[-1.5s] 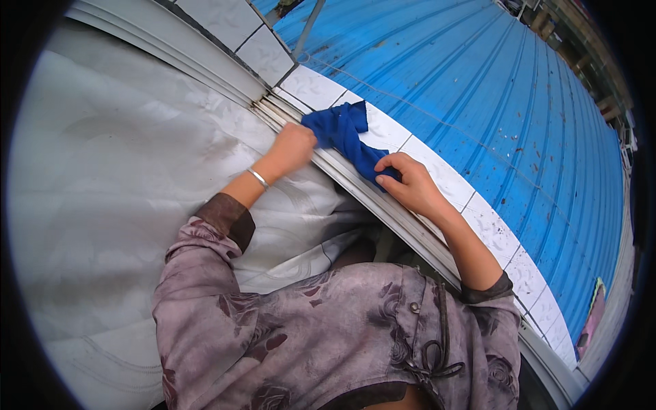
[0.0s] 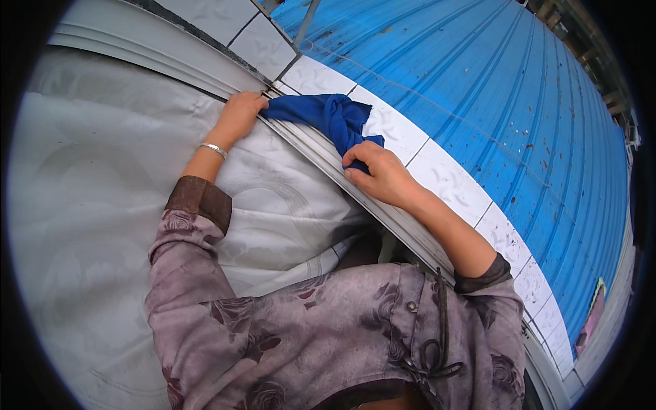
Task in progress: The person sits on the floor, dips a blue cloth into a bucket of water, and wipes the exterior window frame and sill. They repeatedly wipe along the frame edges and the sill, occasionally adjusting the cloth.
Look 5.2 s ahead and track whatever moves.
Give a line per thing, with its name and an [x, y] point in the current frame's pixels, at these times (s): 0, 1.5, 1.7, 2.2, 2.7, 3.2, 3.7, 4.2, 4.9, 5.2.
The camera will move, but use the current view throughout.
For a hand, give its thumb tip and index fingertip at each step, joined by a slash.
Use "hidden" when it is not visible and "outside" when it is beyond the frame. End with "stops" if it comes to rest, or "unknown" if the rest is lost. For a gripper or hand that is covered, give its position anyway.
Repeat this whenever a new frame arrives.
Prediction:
blue cloth: [334, 117] [434, 190] [457, 217] [498, 266] [579, 252] [567, 216] [467, 162] [456, 193] [521, 272] [529, 277]
left hand: [255, 109]/[263, 108] [373, 223]/[383, 216] [405, 250]/[413, 245] [463, 300]/[466, 296] [574, 207]/[568, 202] [567, 132]/[562, 131] [409, 133]/[406, 125] [401, 213]/[415, 208] [484, 298]/[502, 299] [501, 296]/[517, 297]
right hand: [350, 174]/[349, 164] [474, 248]/[475, 237] [492, 265]/[494, 257] [533, 298]/[536, 291] [614, 267]/[617, 259] [607, 249]/[610, 239] [496, 221]/[495, 213] [517, 239]/[518, 233] [554, 302]/[558, 297] [564, 300]/[567, 295]

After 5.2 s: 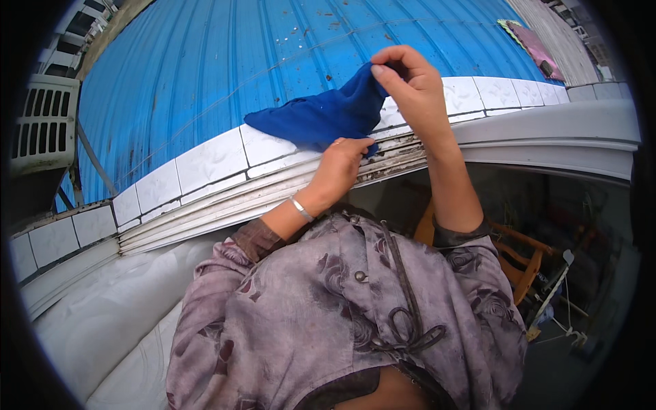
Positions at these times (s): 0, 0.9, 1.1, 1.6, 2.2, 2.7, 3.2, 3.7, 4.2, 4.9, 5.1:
blue cloth: [326, 116] [256, 143] [252, 142] [244, 147] [246, 146] [244, 148] [240, 147] [238, 148] [245, 149] [296, 147] [360, 128]
left hand: [355, 152]/[368, 133] [256, 159]/[250, 142] [251, 160]/[244, 145] [243, 161]/[237, 146] [243, 160]/[236, 142] [244, 161]/[237, 145] [243, 163]/[236, 145] [240, 160]/[232, 143] [249, 161]/[242, 141] [232, 176]/[231, 144] [258, 167]/[261, 138]
right hand: [378, 71]/[375, 65] [385, 152]/[380, 150] [388, 149]/[386, 147] [400, 154]/[410, 153] [407, 116]/[401, 113] [394, 169]/[412, 172] [387, 174]/[396, 177] [397, 64]/[396, 55] [383, 145]/[396, 148] [330, 129]/[329, 117] [370, 129]/[404, 120]

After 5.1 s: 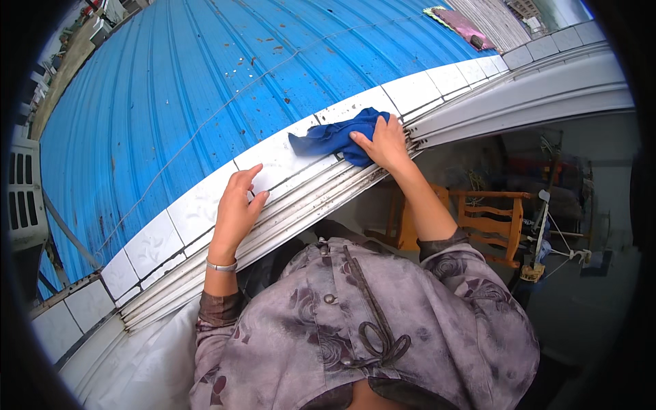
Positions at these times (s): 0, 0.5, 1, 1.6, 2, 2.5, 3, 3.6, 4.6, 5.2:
blue cloth: [342, 138] [330, 130] [276, 148] [341, 106] [361, 66] [302, 78] [288, 117] [242, 97] [312, 151] [375, 114]
left hand: [262, 196]/[260, 167] [251, 199]/[248, 177] [202, 220]/[193, 204] [188, 226]/[182, 212] [191, 222]/[186, 209] [189, 214]/[186, 203] [188, 215]/[184, 203] [213, 90]/[215, 87] [276, 174]/[292, 154] [369, 120]/[379, 107]
right hand: [354, 137]/[379, 122] [340, 125]/[361, 107] [281, 168]/[274, 154] [331, 90]/[339, 85] [375, 71]/[384, 68] [326, 69]/[330, 71] [298, 122]/[302, 109] [255, 77]/[253, 75] [437, 159]/[435, 148] [450, 182]/[446, 177]

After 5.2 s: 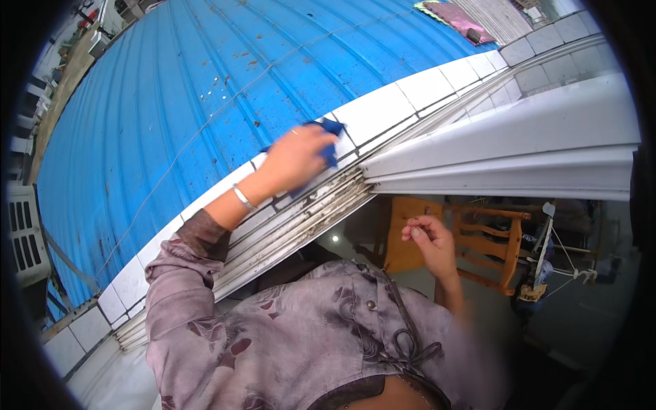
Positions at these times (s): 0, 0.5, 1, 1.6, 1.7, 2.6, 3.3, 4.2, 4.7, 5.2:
blue cloth: [324, 150] [361, 100] [381, 76] [419, 69] [408, 73] [177, 146] [308, 115] [217, 235] [148, 217] [224, 227]
left hand: [316, 157]/[328, 140] [360, 108]/[367, 94] [413, 79]/[414, 79] [443, 80]/[442, 80] [435, 78]/[433, 78] [190, 154]/[191, 142] [301, 111]/[301, 105] [191, 250]/[193, 232] [133, 227]/[131, 218] [207, 244]/[205, 237]
right hand: [413, 230]/[409, 222] [413, 251]/[410, 245] [419, 266]/[416, 261] [429, 281]/[425, 278] [428, 283]/[424, 280] [404, 238]/[401, 231] [396, 242]/[393, 235] [250, 218]/[245, 205] [171, 209]/[176, 189] [254, 203]/[256, 197]

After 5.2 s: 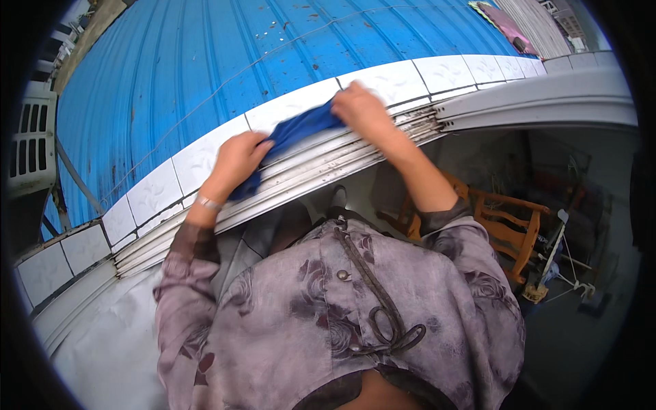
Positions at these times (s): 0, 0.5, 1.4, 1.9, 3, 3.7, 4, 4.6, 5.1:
blue cloth: [293, 133] [364, 133] [376, 128] [373, 133] [362, 137] [298, 166] [241, 46] [402, 126] [398, 139]
left hand: [268, 148]/[265, 143] [340, 140]/[336, 136] [357, 136]/[353, 128] [345, 140]/[343, 132] [337, 142]/[342, 128] [295, 148]/[297, 143] [230, 28]/[238, 26] [376, 119]/[377, 107] [387, 136]/[391, 130]
right hand: [333, 115]/[335, 110] [392, 117]/[410, 121] [401, 106]/[415, 116] [405, 115]/[416, 122] [387, 128]/[414, 130] [311, 144]/[320, 153] [274, 14]/[279, 32] [455, 120]/[461, 108] [415, 118]/[430, 133]

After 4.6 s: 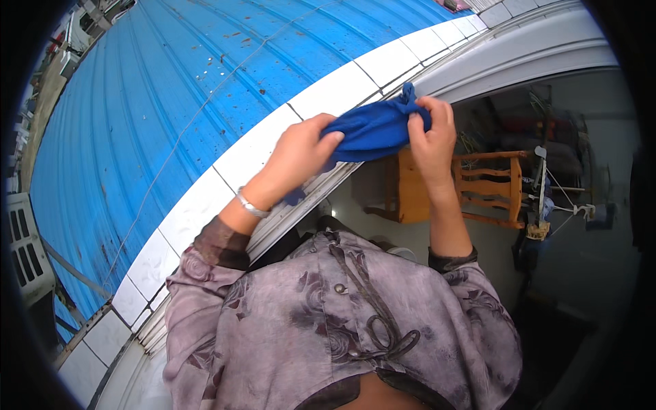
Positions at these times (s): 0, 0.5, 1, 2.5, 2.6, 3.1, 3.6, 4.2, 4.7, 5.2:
blue cloth: [364, 133] [362, 142] [328, 160] [329, 158] [332, 155] [348, 142] [350, 146] [243, 215] [344, 163] [359, 142]
left hand: [338, 135]/[335, 122] [352, 143]/[354, 136] [302, 169]/[307, 159] [309, 171]/[307, 164] [314, 163]/[313, 155] [342, 149]/[342, 142] [343, 146]/[342, 140] [239, 212]/[237, 199] [336, 171]/[332, 162] [359, 158]/[354, 151]
right hand: [412, 111]/[415, 99] [373, 117]/[392, 125] [353, 151]/[367, 133] [390, 122]/[394, 121] [391, 117]/[392, 112] [386, 125]/[384, 120] [381, 119]/[380, 114] [268, 209]/[270, 204] [387, 138]/[388, 132] [393, 129]/[395, 127]

